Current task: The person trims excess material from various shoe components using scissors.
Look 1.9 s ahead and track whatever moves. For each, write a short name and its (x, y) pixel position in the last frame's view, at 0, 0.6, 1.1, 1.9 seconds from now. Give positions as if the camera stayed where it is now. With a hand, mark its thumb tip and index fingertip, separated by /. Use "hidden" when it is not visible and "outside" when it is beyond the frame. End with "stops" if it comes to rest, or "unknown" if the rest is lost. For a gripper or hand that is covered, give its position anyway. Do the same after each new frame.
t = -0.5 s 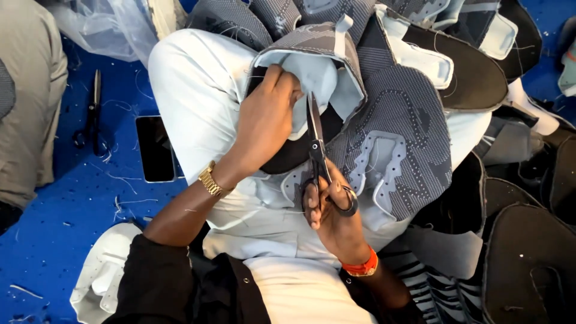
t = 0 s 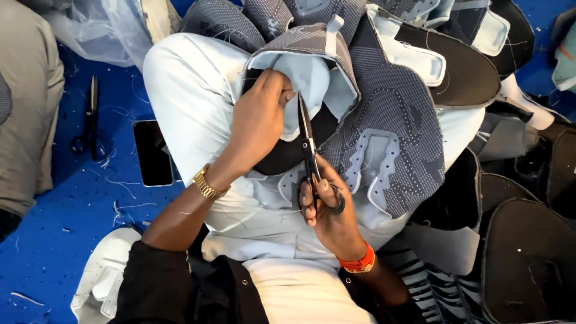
black-handled scissors: (309, 151) (315, 152) (322, 140) (311, 139)
left hand: (287, 95)/(286, 88) (292, 88)/(288, 83) (296, 81)/(298, 70) (298, 81)/(295, 77)
right hand: (325, 181)/(306, 153) (328, 180)/(314, 154) (348, 173)/(323, 145) (324, 164)/(310, 141)

